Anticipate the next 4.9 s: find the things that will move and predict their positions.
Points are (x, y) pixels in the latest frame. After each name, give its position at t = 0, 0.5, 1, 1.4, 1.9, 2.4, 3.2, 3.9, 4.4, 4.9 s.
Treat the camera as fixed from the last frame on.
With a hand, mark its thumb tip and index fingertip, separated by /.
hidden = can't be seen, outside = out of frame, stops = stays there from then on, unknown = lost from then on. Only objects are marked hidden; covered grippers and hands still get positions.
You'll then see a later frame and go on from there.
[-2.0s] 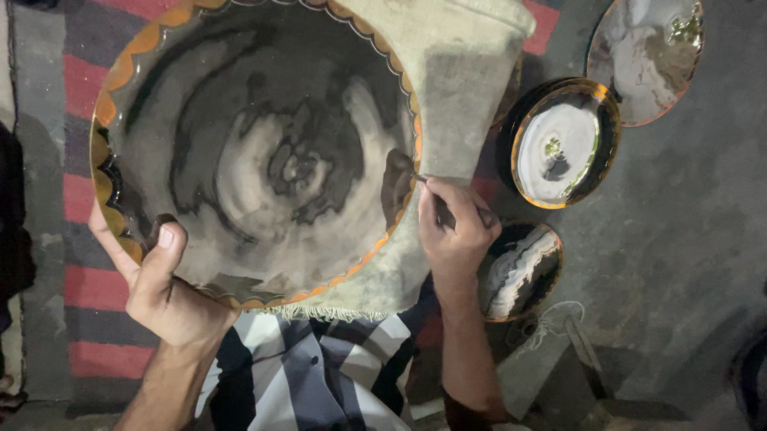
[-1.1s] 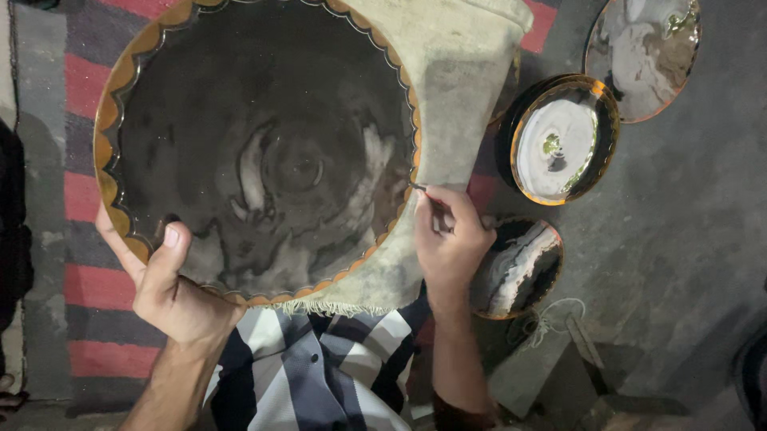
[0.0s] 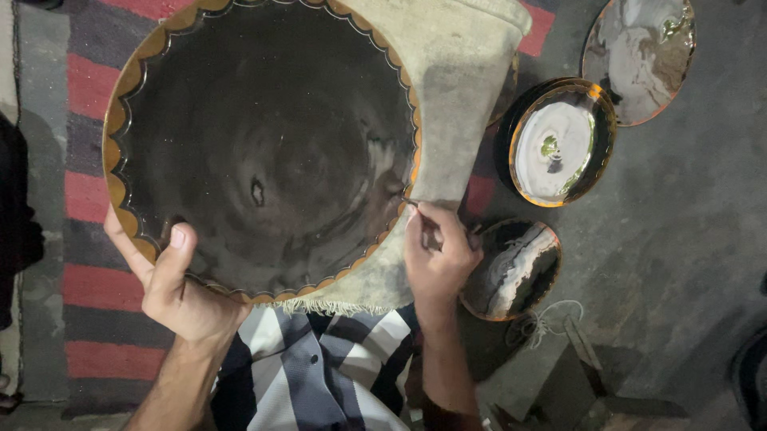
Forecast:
large black plate with orange scalloped rim: (261, 144) (265, 143) (270, 142) (296, 149) (560, 191) outside outside stops
small black plate with orange scalloped rim: hidden hidden hidden (513, 82) (513, 82) (513, 82) (513, 82) (513, 82) (515, 80) (532, 93)
red-handled engraving tool: (431, 221) (428, 226) (428, 221) (457, 232) (609, 289) (581, 73) hidden hidden hidden (562, 135)
left hand: (183, 238)/(122, 183) (188, 233)/(125, 178) (164, 209)/(139, 170) (168, 205)/(167, 182) (346, 243)/(340, 192) (262, 157)/(224, 96) (31, 62)/(9, 23) (160, 154)/(128, 108) (260, 168)/(217, 105) (214, 151)/(195, 109)
right hand: (417, 209)/(423, 205) (414, 212)/(418, 211) (411, 219)/(421, 212) (434, 214)/(452, 224) (621, 266)/(607, 238) (583, 1)/(604, 26) (543, 53)/(558, 42) (535, 278)/(544, 286) (486, 88)/(506, 111) (564, 90)/(570, 110)

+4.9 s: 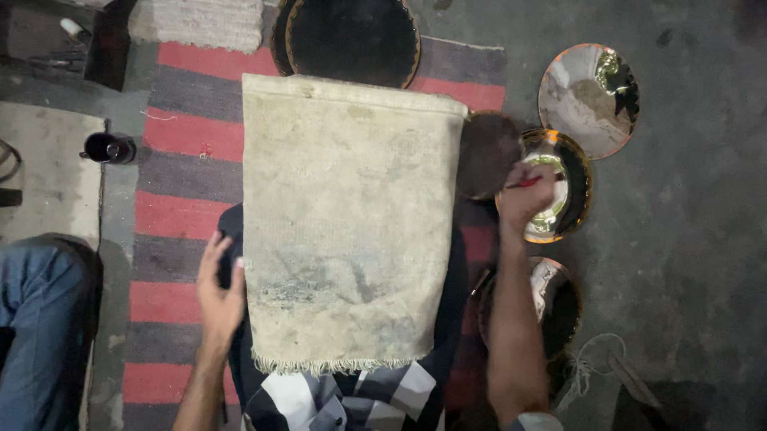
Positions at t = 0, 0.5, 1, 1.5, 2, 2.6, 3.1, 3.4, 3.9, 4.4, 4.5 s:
small black plate with orange scalloped rim: (488, 156) (426, 218) (413, 147) (343, 173) stops
red-handled engraving tool: (531, 181) (497, 294) (598, 180) (450, 197) (459, 113) (441, 179) (439, 175) (440, 177) (442, 179) (441, 193) (440, 194)
left hand: (246, 245)/(231, 216) (383, 291)/(367, 234) (381, 160)/(395, 126) (299, 193)/(288, 146) (299, 189)/(282, 150) (318, 192)/(282, 148) (318, 193)/(282, 148) (317, 192)/(282, 152) stops
right hand: (521, 146)/(530, 160) (479, 231)/(494, 241) (524, 180)/(598, 165) (427, 210)/(439, 197) (426, 140)/(450, 113) (421, 177)/(430, 174) (417, 169)/(426, 169) (418, 172)/(424, 172) (419, 183)/(426, 179) (419, 190)/(430, 187) (421, 188)/(431, 186)

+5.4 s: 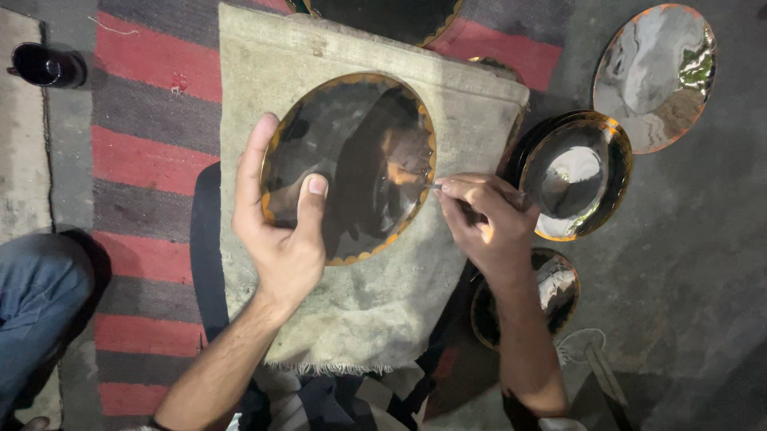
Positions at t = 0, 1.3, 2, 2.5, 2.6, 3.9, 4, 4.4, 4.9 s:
small black plate with orange scalloped rim: (349, 169) (348, 170) (349, 175) (349, 175) (349, 190) (355, 197) stops
red-handled engraving tool: (465, 195) (459, 215) (445, 229) (445, 233) (449, 228) (478, 198) (478, 199) (479, 199) (471, 212)
left hand: (315, 179)/(269, 130) (316, 180)/(269, 132) (319, 186)/(271, 144) (321, 192)/(269, 148) (330, 220)/(280, 164) (325, 199)/(307, 130) (324, 199)/(304, 131) (323, 197)/(299, 135) (325, 203)/(302, 140)
right hand: (437, 189)/(448, 188) (435, 205)/(443, 206) (425, 213)/(434, 212) (426, 217)/(432, 220) (433, 218)/(441, 215) (448, 186)/(457, 186) (448, 184)/(457, 185) (444, 194)/(452, 195) (445, 201)/(456, 200)

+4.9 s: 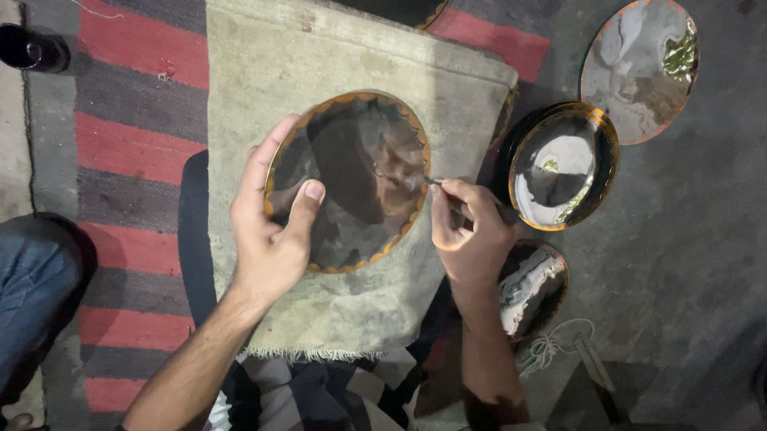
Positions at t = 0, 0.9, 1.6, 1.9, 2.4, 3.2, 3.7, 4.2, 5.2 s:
small black plate with orange scalloped rim: (348, 181) (347, 184) (349, 183) (347, 189) (349, 189) (344, 196) (357, 248) (349, 205) (350, 204)
red-handled engraving tool: (463, 196) (456, 212) (452, 222) (443, 230) (447, 233) (436, 246) (465, 225) (465, 211) (463, 218)
left hand: (316, 186)/(292, 120) (316, 187)/(292, 125) (317, 187)/(292, 127) (315, 196)/(287, 139) (317, 198)/(286, 145) (309, 212)/(266, 169) (328, 240)/(309, 212) (318, 195)/(307, 140) (319, 195)/(308, 142)
right hand: (436, 186)/(448, 185) (434, 200)/(443, 199) (432, 208)/(437, 207) (430, 215)/(439, 212) (422, 221)/(431, 222) (418, 232)/(423, 231) (449, 224)/(463, 217) (440, 204)/(451, 203) (434, 213)/(440, 213)

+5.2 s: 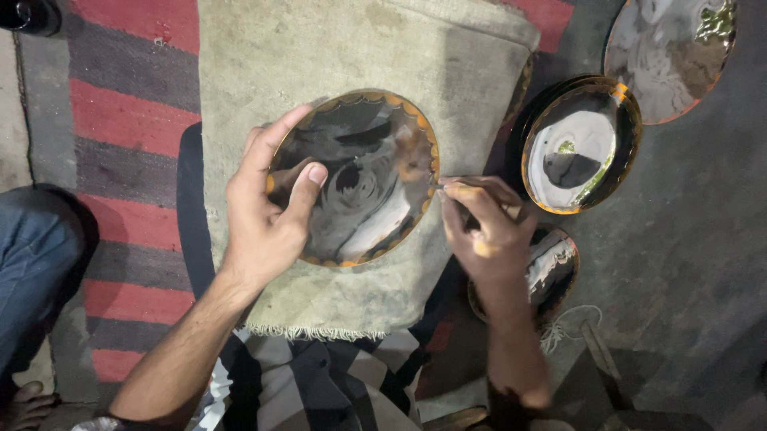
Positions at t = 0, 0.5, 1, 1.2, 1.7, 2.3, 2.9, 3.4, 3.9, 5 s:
red-handled engraving tool: (472, 195) (467, 208) (461, 218) (460, 221) (458, 225) (451, 236) (451, 234) (472, 198) (465, 207) (461, 225)
left hand: (320, 167)/(308, 109) (321, 167)/(308, 111) (319, 169)/(304, 113) (318, 169)/(303, 114) (317, 169)/(304, 114) (314, 175)/(294, 125) (320, 189)/(300, 144) (313, 175)/(296, 128) stops
right hand: (442, 190)/(447, 190) (442, 193)/(449, 193) (441, 202)/(446, 201) (439, 206)/(448, 206) (436, 213)/(441, 210) (429, 219)/(436, 219) (429, 226)/(436, 222) (455, 198)/(465, 192) (441, 190)/(450, 194) (435, 209)/(443, 207)

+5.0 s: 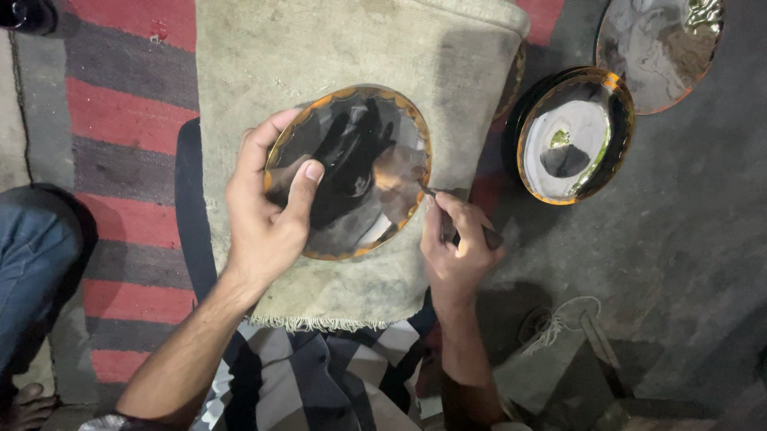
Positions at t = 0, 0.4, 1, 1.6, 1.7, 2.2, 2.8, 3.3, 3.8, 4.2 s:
small black plate with orange scalloped rim: (348, 172) (348, 171) (347, 175) (347, 174) (348, 174) (347, 175) (347, 181) (347, 183) (349, 189) (351, 174)
red-handled engraving tool: (459, 213) (461, 215) (453, 223) (453, 229) (454, 228) (456, 227) (445, 242) (444, 233) (468, 201) (468, 192)
left hand: (314, 163)/(296, 116) (314, 162)/(297, 115) (312, 171)/(289, 130) (312, 172)/(288, 136) (312, 172)/(288, 134) (309, 175)/(286, 135) (308, 186)/(282, 148) (313, 191)/(286, 155) (320, 179)/(305, 137) (326, 162)/(308, 109)
right hand: (433, 198)/(440, 195) (429, 203)/(435, 205) (428, 211)/(437, 213) (426, 212)/(432, 212) (427, 213)/(430, 214) (427, 216)/(430, 217) (419, 224)/(425, 226) (420, 229)/(423, 227) (454, 200)/(466, 195) (441, 184)/(453, 184)

